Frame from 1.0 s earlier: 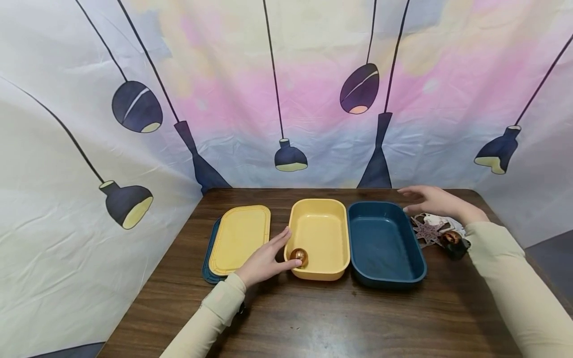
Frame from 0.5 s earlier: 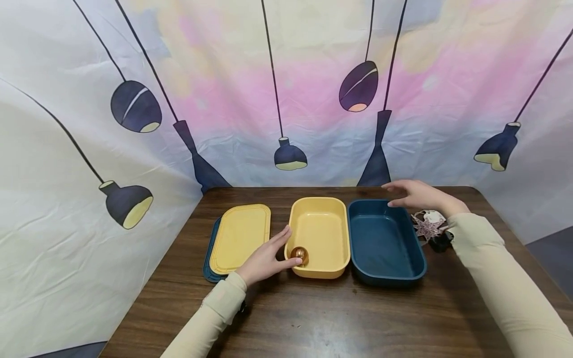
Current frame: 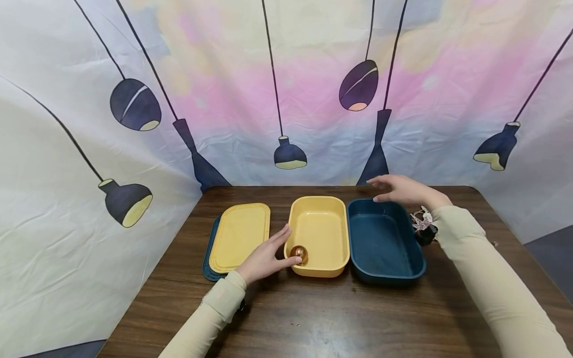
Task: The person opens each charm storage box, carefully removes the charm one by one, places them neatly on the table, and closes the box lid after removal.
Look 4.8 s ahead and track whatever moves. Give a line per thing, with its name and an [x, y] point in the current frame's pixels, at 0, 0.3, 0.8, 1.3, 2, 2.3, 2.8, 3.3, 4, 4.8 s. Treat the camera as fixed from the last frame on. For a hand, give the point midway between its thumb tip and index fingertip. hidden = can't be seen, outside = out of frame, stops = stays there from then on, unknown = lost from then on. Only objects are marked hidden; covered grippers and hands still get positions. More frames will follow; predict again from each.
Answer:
right hand: [364, 191] [355, 187] [339, 185] [327, 188] [313, 203] [309, 207] [302, 215] [299, 230] [295, 248] [293, 261]

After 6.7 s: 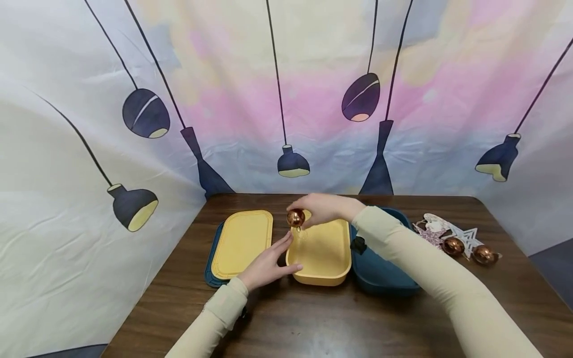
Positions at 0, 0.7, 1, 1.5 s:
shiny copper ball ornament: [296, 218] [286, 171] [286, 151] [294, 135]
right hand: [287, 220] [276, 174] [275, 153] [283, 137]

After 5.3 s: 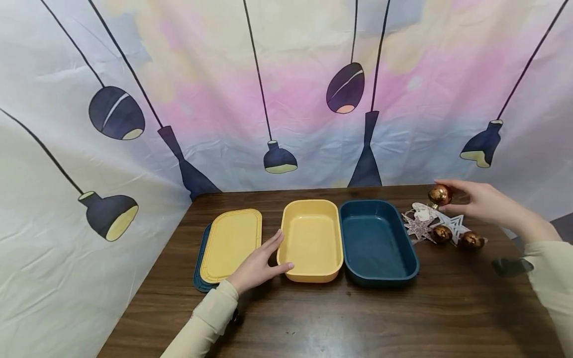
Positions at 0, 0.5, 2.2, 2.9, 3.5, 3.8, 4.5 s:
shiny copper ball ornament: [441, 195] [454, 215] [457, 252] [449, 248] stops
right hand: [431, 194] [445, 214] [455, 254] [454, 252] [457, 246] [456, 231] [386, 212]

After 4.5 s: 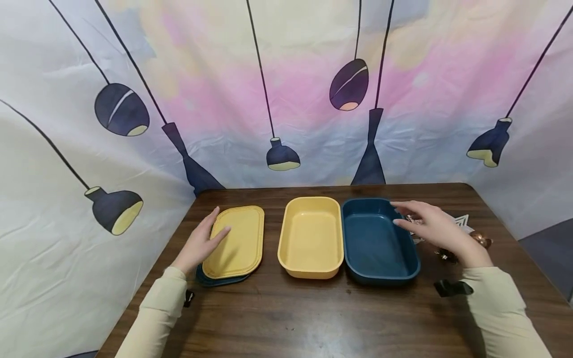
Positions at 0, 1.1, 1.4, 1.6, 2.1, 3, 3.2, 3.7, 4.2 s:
left hand: [217, 217] [193, 218] [199, 220] [201, 222] [208, 228] [213, 232] [213, 233] [210, 238] [209, 243]
right hand: [387, 211] [292, 225] [274, 238] [262, 248] [246, 266] [243, 280] stops

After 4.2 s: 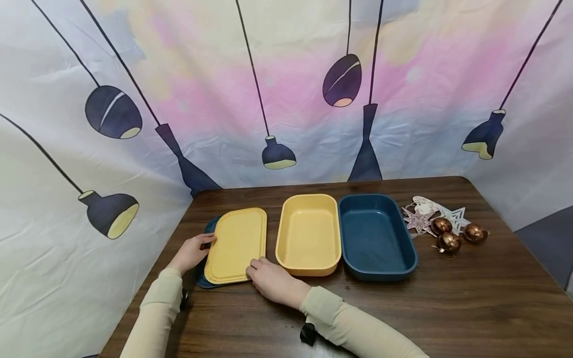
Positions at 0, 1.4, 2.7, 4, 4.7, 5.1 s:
yellow plastic box lid: [236, 246] [236, 250] [233, 241] [239, 206] [244, 192] [244, 186]
left hand: [206, 244] [205, 249] [200, 241] [196, 213] [199, 205] [202, 204]
right hand: [244, 279] [244, 281] [251, 259] [264, 202] [275, 183] [278, 175]

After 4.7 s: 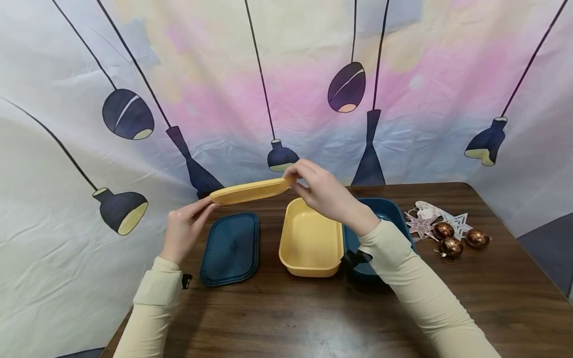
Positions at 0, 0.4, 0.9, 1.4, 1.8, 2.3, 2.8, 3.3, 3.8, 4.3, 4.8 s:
yellow plastic box lid: [251, 191] [252, 185] [253, 177] [260, 170] [268, 164] [277, 159] [286, 160] [294, 172] [300, 184] [306, 199] [309, 209]
left hand: [207, 204] [210, 203] [212, 197] [217, 191] [224, 186] [231, 179] [236, 177] [246, 180] [254, 185] [264, 195] [272, 205]
right hand: [280, 183] [284, 175] [290, 174] [300, 174] [311, 168] [321, 164] [326, 165] [330, 172] [331, 182] [331, 192] [333, 201]

